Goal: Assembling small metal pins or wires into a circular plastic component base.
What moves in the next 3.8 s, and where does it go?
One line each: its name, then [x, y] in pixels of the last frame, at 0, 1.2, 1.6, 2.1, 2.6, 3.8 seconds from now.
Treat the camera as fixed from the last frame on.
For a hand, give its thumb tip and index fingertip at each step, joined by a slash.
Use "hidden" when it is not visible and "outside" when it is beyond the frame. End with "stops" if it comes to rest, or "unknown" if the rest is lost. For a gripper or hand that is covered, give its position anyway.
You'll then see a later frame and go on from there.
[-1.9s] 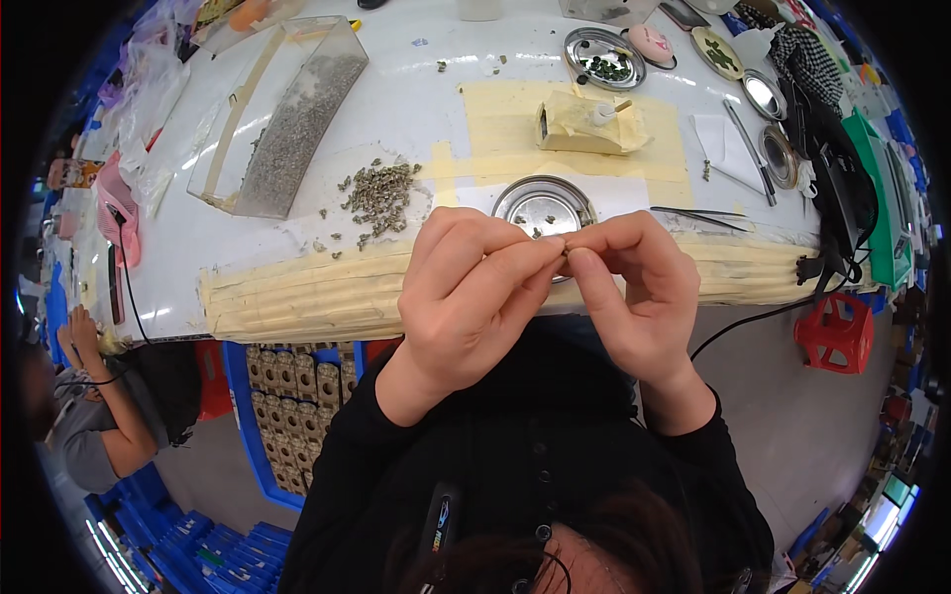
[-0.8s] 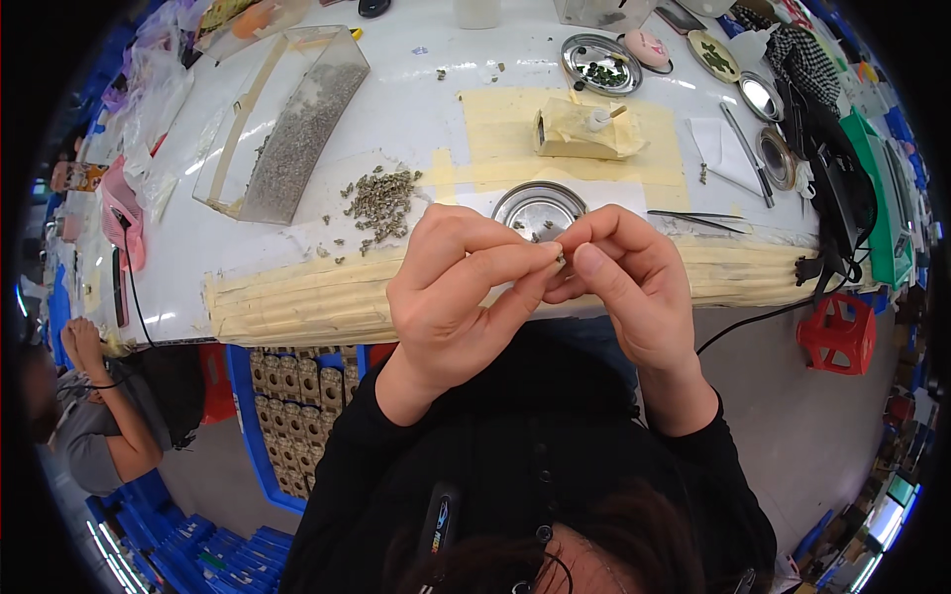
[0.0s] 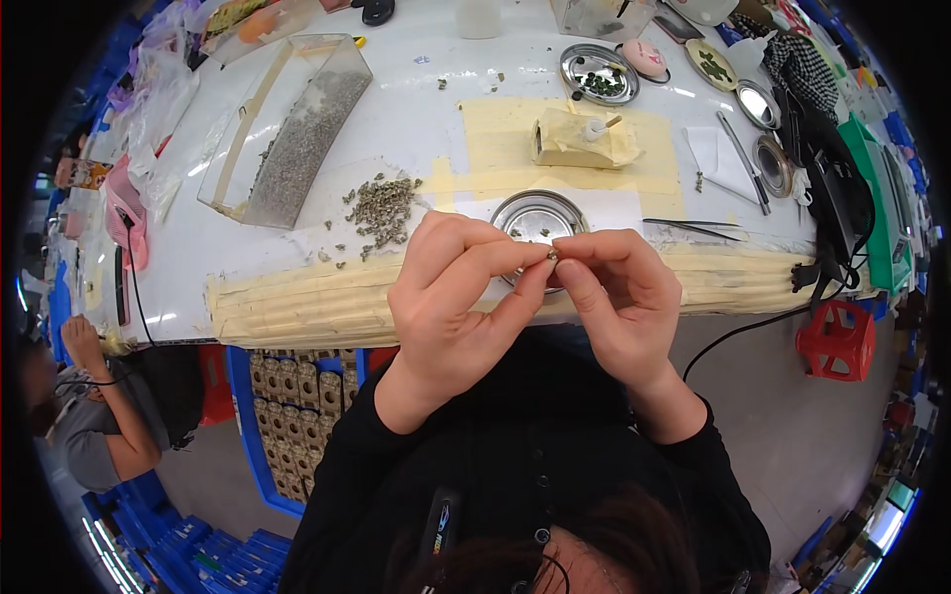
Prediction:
small brass-colored metal component: [553, 254] [530, 244] [529, 247] [529, 247] [529, 247] hidden
small brass-colored metal component: hidden hidden hidden [386, 244] [420, 229] [539, 263]
left hand: [531, 264]/[536, 248] [511, 254]/[513, 239] [456, 223]/[455, 212] [379, 255]/[374, 246] [409, 235]/[407, 229] [528, 282]/[525, 259]
right hand: [563, 267]/[558, 244] [597, 234]/[598, 217] [615, 227]/[615, 214] [630, 222]/[627, 213] [621, 229]/[619, 219] [545, 261]/[549, 247]

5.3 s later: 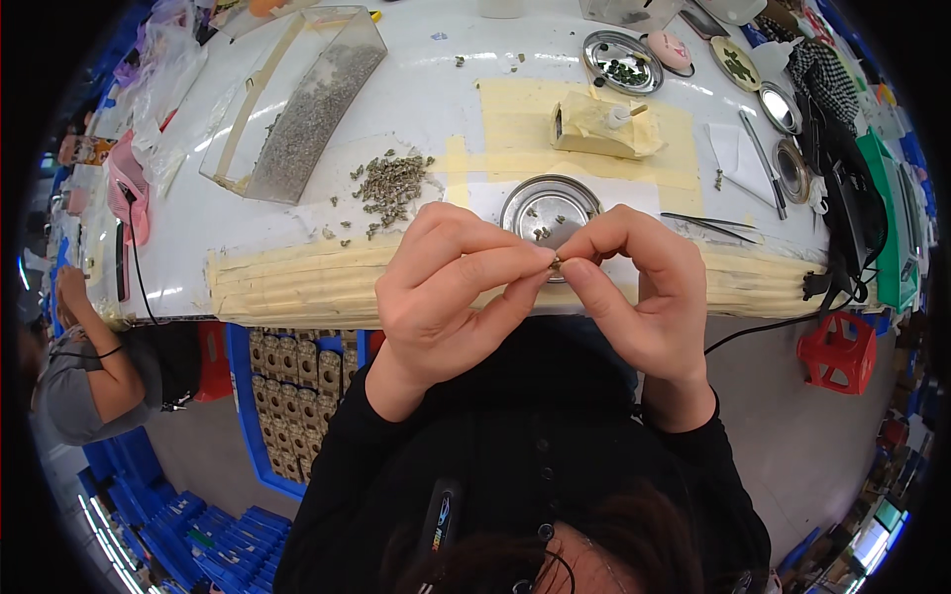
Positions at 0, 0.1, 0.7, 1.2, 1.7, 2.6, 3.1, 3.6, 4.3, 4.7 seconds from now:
small brass-colored metal component: [556, 263] [559, 267] [555, 256] [554, 241] [547, 206] [562, 217] stops
needle applicator with a tan handle: [633, 113] [633, 113] [633, 113] [633, 113] [636, 116] [613, 201] [608, 201] [610, 199] [643, 99] [634, 112]
left hand: [530, 269]/[542, 251] [535, 274]/[542, 257] [532, 265]/[535, 246] [540, 248]/[539, 231] [537, 221]/[531, 203] [547, 227]/[546, 211] unknown
right hand: [566, 266]/[572, 257] [566, 267]/[568, 261] [567, 256]/[564, 249] [621, 213]/[618, 200] [648, 121]/[657, 111] [659, 203]/[648, 184] [661, 207]/[648, 184] [665, 196]/[646, 179] [655, 107]/[668, 103] [566, 216]/[569, 214]

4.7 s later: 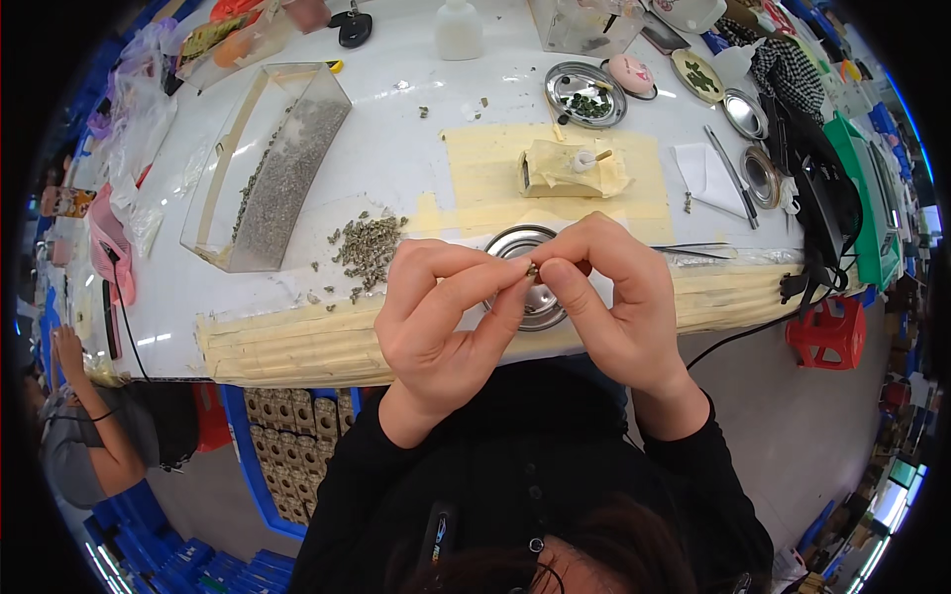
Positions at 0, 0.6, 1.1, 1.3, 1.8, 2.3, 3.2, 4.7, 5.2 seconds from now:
small brass-colored metal component: [533, 270] [541, 289] [541, 281] [545, 282] [551, 296] [552, 303] [547, 301] [541, 289] [542, 303]
left hand: [514, 281]/[514, 264] [527, 296]/[524, 281] [522, 286]/[531, 274] [527, 288]/[538, 273] [529, 299]/[540, 278] [534, 306]/[542, 290] [534, 307]/[536, 285] [522, 284]/[525, 275] [530, 305]/[530, 291]
right hand: [538, 270]/[541, 267] [548, 281]/[541, 281] [541, 285]/[541, 278] [548, 280]/[548, 274] [554, 293]/[561, 283] [560, 295]/[556, 294] [560, 293]/[547, 292] [549, 292]/[540, 277] [552, 292]/[535, 291]

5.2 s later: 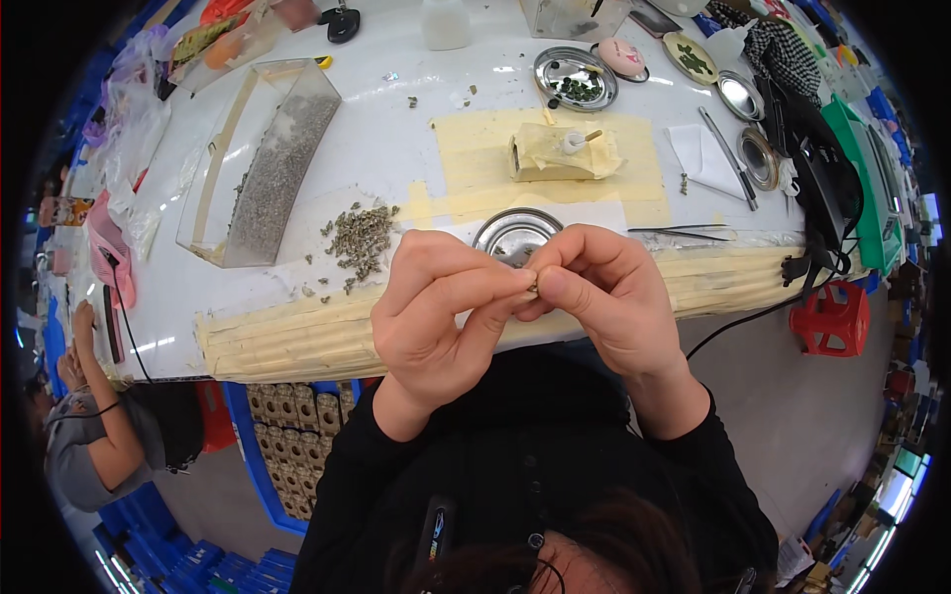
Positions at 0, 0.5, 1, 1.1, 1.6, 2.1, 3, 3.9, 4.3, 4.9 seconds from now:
small brass-colored metal component: [535, 287] [530, 261] [534, 299] [531, 291] [535, 263] [536, 277] [535, 257] [539, 272] [534, 259] [541, 277]
left hand: [523, 289]/[522, 274] [512, 262]/[513, 256] [527, 300]/[526, 286] [522, 294]/[520, 280] [512, 264]/[517, 257] [521, 277]/[519, 265] [512, 263]/[519, 245] [523, 277]/[522, 261] [516, 266]/[519, 248] [522, 279]/[528, 263]
right hand: [545, 275]/[527, 275] [539, 270]/[540, 256] [544, 286]/[527, 282] [543, 279]/[525, 275] [544, 276]/[543, 258] [547, 260]/[528, 261] [540, 269]/[539, 256] [550, 260]/[532, 264] [546, 263]/[536, 257] [551, 265]/[536, 269]

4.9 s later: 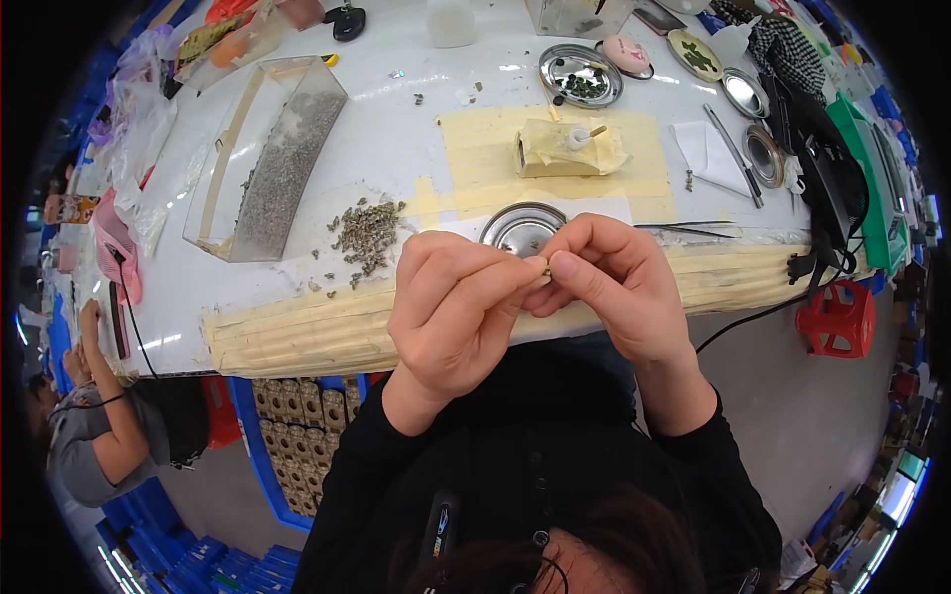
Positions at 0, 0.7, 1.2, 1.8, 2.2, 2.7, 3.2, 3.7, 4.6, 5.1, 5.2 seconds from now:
small brass-colored metal component: [547, 272] [540, 254] [546, 279] [544, 260] [546, 267] [514, 259] [528, 259] [538, 261] [529, 260] [543, 265] [540, 265]
left hand: [528, 274]/[534, 257] [518, 262]/[527, 241] [530, 282]/[528, 267] [525, 266]/[528, 249] [530, 271]/[531, 257] [512, 265]/[498, 256] [517, 261]/[510, 251] [526, 267]/[528, 258] [514, 260]/[513, 249] [530, 271]/[530, 258] [529, 272]/[528, 256]
right hand: [556, 259]/[542, 264] [548, 264]/[555, 251] [558, 263]/[542, 270] [551, 258]/[544, 249] [556, 251]/[537, 257] [552, 261]/[522, 254] [539, 279]/[529, 249] [543, 264]/[536, 259] [536, 266]/[542, 247] [551, 265]/[544, 262] [550, 265]/[543, 265]

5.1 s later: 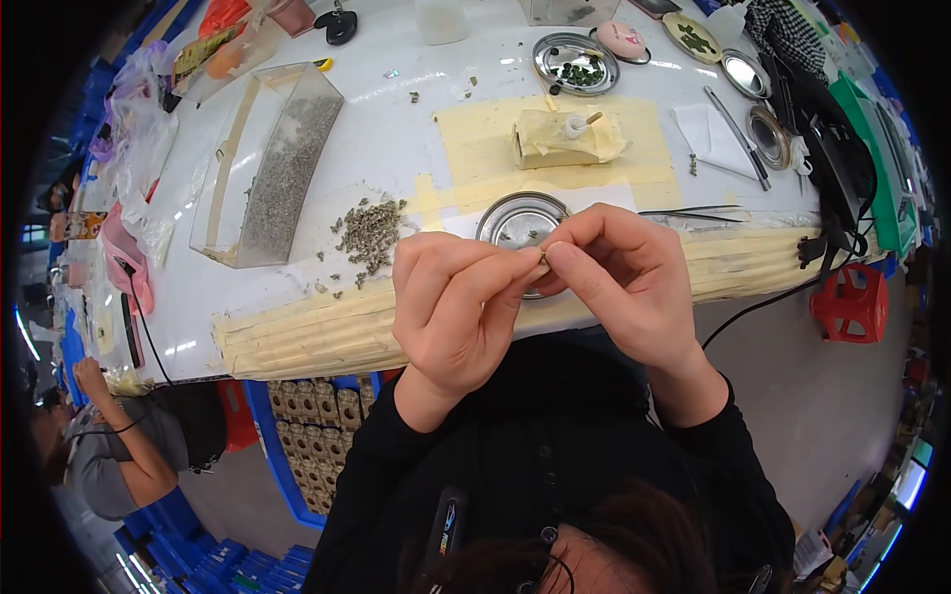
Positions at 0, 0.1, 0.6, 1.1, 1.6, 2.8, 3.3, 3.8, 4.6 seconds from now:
small brass-colored metal component: [544, 257] [542, 257] [531, 269] [539, 251] [591, 263] [551, 280] [553, 271] [549, 272] [510, 249]
left hand: [533, 263]/[530, 250] [531, 265]/[528, 249] [522, 271]/[516, 260] [525, 263]/[521, 249] [561, 264]/[566, 257] [529, 292]/[530, 277] [535, 285]/[533, 271] [536, 283]/[533, 269] [497, 263]/[494, 254]
right hand: [551, 256]/[545, 254] [551, 256]/[545, 258] [546, 254]/[528, 262] [553, 256]/[540, 242] [609, 256]/[583, 248] [563, 280]/[550, 270] [556, 272]/[550, 258] [553, 278]/[548, 262] [598, 232]/[595, 220]

